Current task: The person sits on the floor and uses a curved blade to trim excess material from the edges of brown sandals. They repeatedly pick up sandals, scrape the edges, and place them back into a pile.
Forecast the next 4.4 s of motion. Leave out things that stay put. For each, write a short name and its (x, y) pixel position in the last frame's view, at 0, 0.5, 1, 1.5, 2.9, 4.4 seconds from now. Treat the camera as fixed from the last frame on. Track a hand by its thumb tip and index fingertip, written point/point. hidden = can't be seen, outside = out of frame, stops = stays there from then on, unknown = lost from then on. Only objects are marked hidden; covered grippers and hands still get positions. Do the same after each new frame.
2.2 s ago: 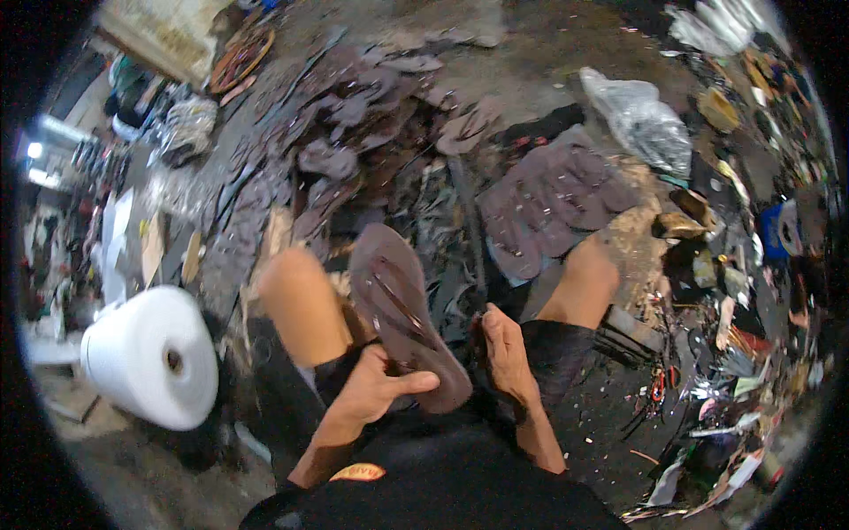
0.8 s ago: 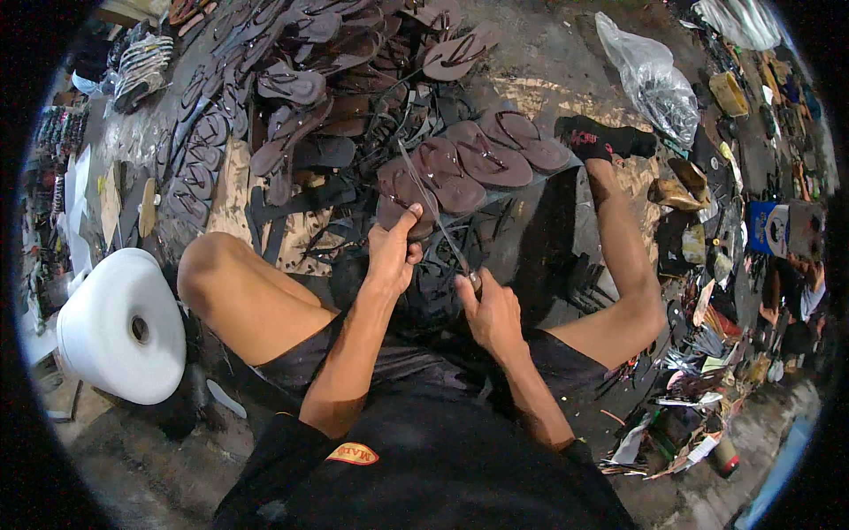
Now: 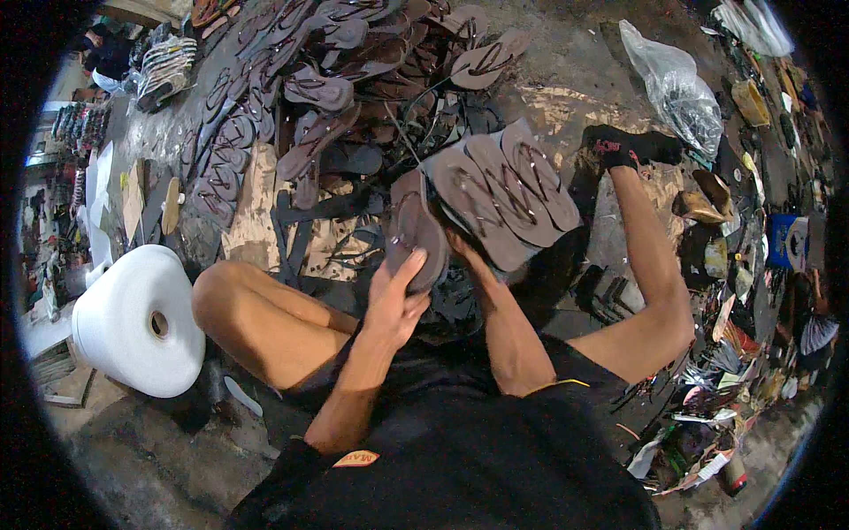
long curved knife: (414, 159) (489, 116) (456, 324) (337, 231) (391, 271) (436, 156)
brown flip-flop sandal: (415, 238) (419, 343) (386, 375) (377, 338) (347, 256) (387, 360)
left hand: (420, 257)/(417, 254) (384, 301)/(378, 252) (353, 271)/(385, 264) (387, 262)/(401, 242) (369, 289)/(376, 251) (343, 284)/(343, 241)
right hand: (427, 225)/(441, 229) (429, 261)/(443, 225) (490, 388)/(501, 379) (448, 242)/(439, 214) (473, 332)/(490, 328) (434, 300)/(433, 274)

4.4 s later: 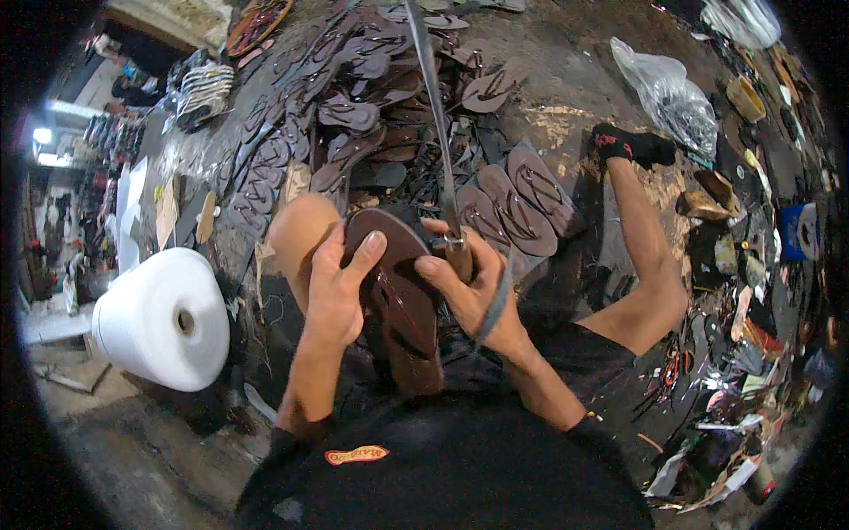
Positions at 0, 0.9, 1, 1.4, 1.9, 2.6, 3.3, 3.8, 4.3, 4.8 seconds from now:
long curved knife: (442, 146) (372, 236) (364, 220) (408, 250) (456, 282) (709, 224) (564, 246) (499, 230) (469, 184) (463, 167)
brown flip-flop sandal: (398, 302) (388, 315) (394, 312) (360, 215) (376, 247) (359, 58) hidden hidden hidden hidden
brown flip-flop sandal: (483, 223) (483, 223) (483, 223) (483, 223) (483, 223) (483, 223) (460, 193) (461, 199) (459, 195) (456, 193)
brown flip-flop sandal: (515, 209) (515, 209) (515, 209) (515, 209) (515, 209) (515, 209) (499, 182) (501, 181) (498, 178) (497, 175)
brown flip-flop sandal: (543, 189) (543, 189) (543, 189) (543, 189) (543, 189) (543, 189) (535, 173) (536, 169) (532, 163) (531, 161)
left hand: (366, 239)/(369, 214) (384, 262)/(390, 251) (376, 247)/(384, 236) (363, 236)/(363, 213) (415, 289)/(404, 251) (373, 135)/(391, 144) (477, 198)/(457, 211) (470, 198)/(470, 216) (468, 198)/(472, 219) (463, 195)/(466, 216)
right hand: (442, 260)/(443, 245) (435, 253)/(450, 260) (412, 216)/(429, 232) (537, 274)/(520, 266) (510, 345)/(521, 339) (669, 269)/(645, 269) (552, 270)/(543, 275) (515, 264)/(526, 286) (488, 234)/(496, 233) (487, 197)/(492, 200)

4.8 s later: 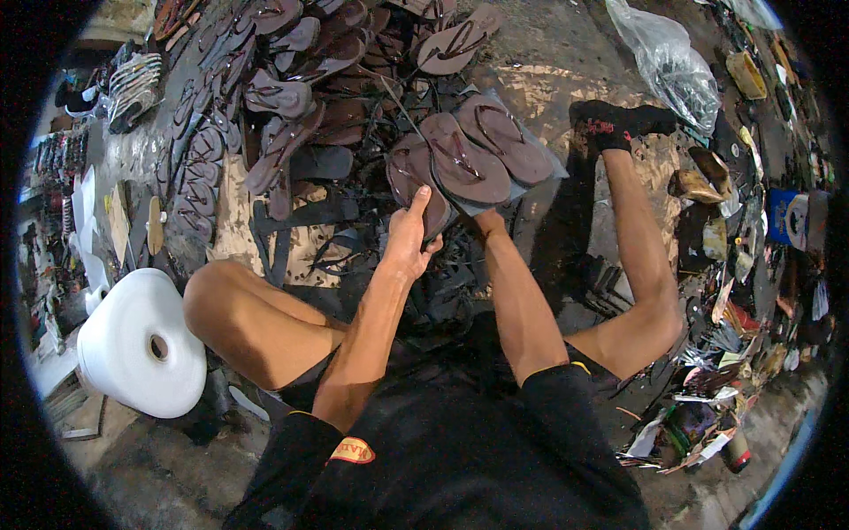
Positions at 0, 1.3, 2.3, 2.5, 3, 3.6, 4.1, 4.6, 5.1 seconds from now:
long curved knife: (422, 139) (435, 344) (457, 293) (460, 299) (341, 265) (386, 296) (332, 127) (406, 333) (334, 306)
brown flip-flop sandal: (415, 184) (371, 400) (294, 283) (317, 291) (334, 303) (328, 298) (336, 315) (358, 416) (368, 400)
brown flip-flop sandal: (464, 159) (499, 220) stops
brown flip-flop sandal: (507, 139) (531, 191) stops
left hand: (424, 186)/(429, 211) (343, 349)/(349, 318) (336, 310)/(340, 260) (386, 331)/(372, 279) (407, 359)/(383, 313) (364, 352)/(338, 311) (381, 381)/(353, 338) (314, 349)/(337, 326) (378, 357)/(373, 317)
right hand: (452, 174)/(458, 174) (479, 399)/(487, 388) (493, 387)/(491, 371) (498, 389)/(502, 373) (431, 347)/(441, 332) (447, 364)/(457, 357) (349, 192)/(345, 206) (471, 402)/(473, 385) (436, 320)/(454, 311)

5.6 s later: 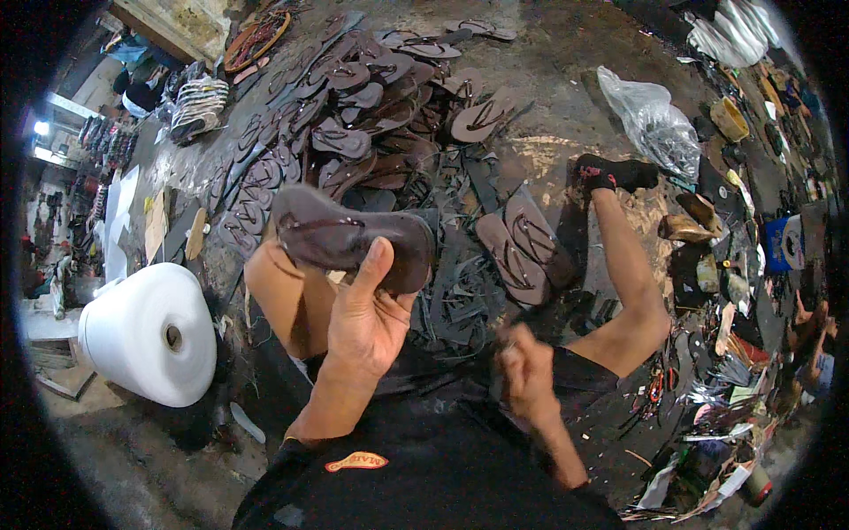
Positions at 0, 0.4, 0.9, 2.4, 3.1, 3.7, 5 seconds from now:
long curved knife: (413, 290) (442, 297) (616, 230) (462, 239) (472, 208) (489, 159) (544, 259)
brown flip-flop sandal: (353, 238) (364, 264) (374, 186) hidden hidden hidden hidden
brown flip-flop sandal: (512, 258) (512, 258) (512, 258) (445, 237) (444, 249) (397, 326) (368, 203)
brown flip-flop sandal: (539, 238) (539, 238) (539, 238) (484, 227) (504, 262) (547, 278) (547, 278)
left hand: (372, 250)/(375, 234) (408, 302)/(406, 276) (393, 217)/(389, 200) (458, 254)/(453, 258) (441, 270)/(440, 274) (388, 255)/(397, 247) (388, 218)/(390, 199)
right hand: (504, 350)/(506, 349) (505, 355)/(519, 351) (584, 294)/(549, 305) (487, 292)/(499, 303) (454, 238)/(456, 239) (476, 292)/(472, 272) (533, 291)/(518, 281)

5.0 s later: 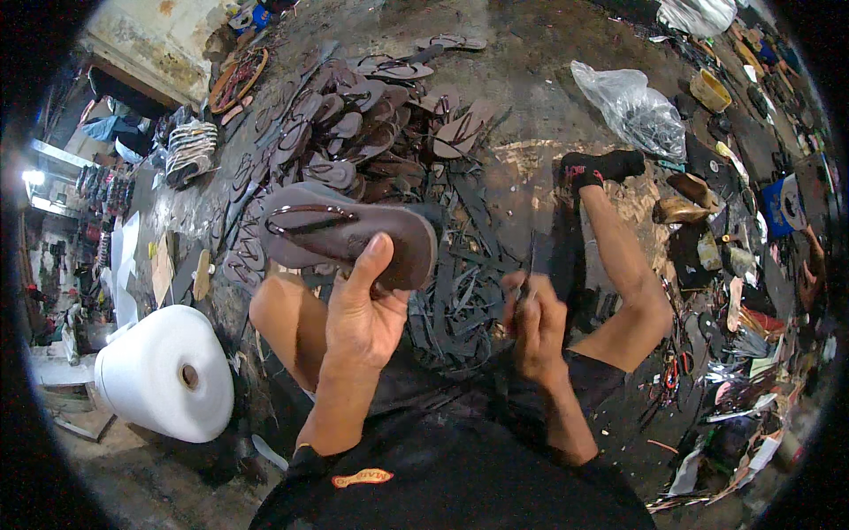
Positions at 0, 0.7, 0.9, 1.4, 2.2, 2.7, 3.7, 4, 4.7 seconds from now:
long curved knife: (531, 265) (425, 312) (387, 308) (377, 164) (461, 390) (357, 291) (410, 308) (390, 291) (711, 253)
brown flip-flop sandal: (348, 236) (365, 300) (361, 300) (388, 331) (389, 381) (387, 360) (363, 297) (361, 291) hidden
brown flip-flop sandal: (557, 258) (557, 258) (557, 258) (557, 258) (557, 258) (557, 258) (557, 258) (557, 258) (547, 275)
left hand: (367, 247)/(368, 229) (412, 335)/(407, 305) (408, 345)/(401, 312) (423, 406)/(415, 355) (345, 315)/(364, 309) (382, 314)/(385, 306) (405, 352)/(396, 319) (401, 364)/(394, 326) (543, 311)/(524, 279)
right hand: (522, 298)/(509, 290) (500, 356)/(514, 354) (472, 342)/(486, 341) (415, 206)/(433, 213) (502, 433)/(506, 426) (424, 296)/(439, 301) (477, 357)/(488, 352) (441, 328)/(449, 328) (679, 307)/(657, 308)

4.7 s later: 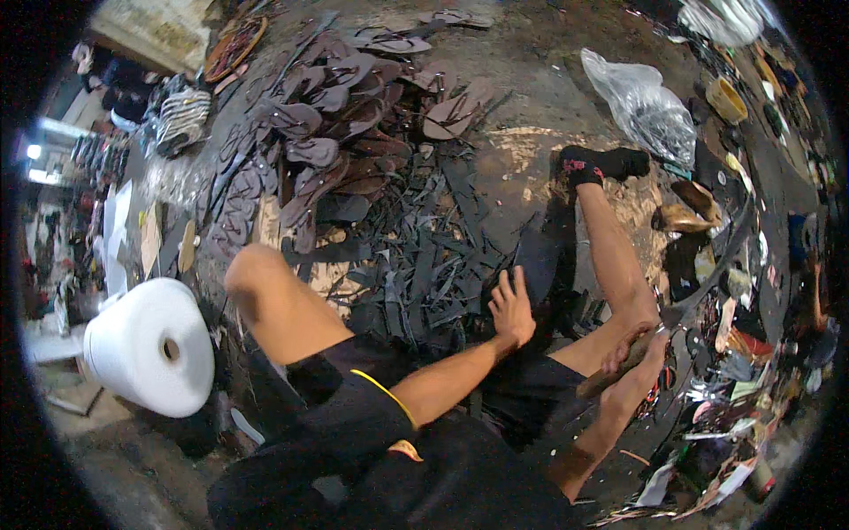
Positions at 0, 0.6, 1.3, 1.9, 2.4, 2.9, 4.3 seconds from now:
long curved knife: (710, 278) (447, 295) (385, 299) (340, 292) (408, 113) (433, 320) (338, 273)
brown flip-flop sandal: (533, 272) (338, 257) (334, 289) (340, 301) (324, 307) (316, 375) (323, 371)
left hand: (526, 307)/(509, 272) (351, 249)/(365, 238) (353, 316)/(358, 280) (363, 351)/(361, 312) (361, 389)/(357, 338) (288, 295)/(307, 285) (330, 327)/(338, 309)
right hand: (667, 329)/(644, 326) (469, 382)/(476, 377) (458, 365)/(481, 359) (411, 329)/(426, 320) (408, 159)/(422, 175) (418, 351)/(421, 333) (393, 292)/(417, 298)

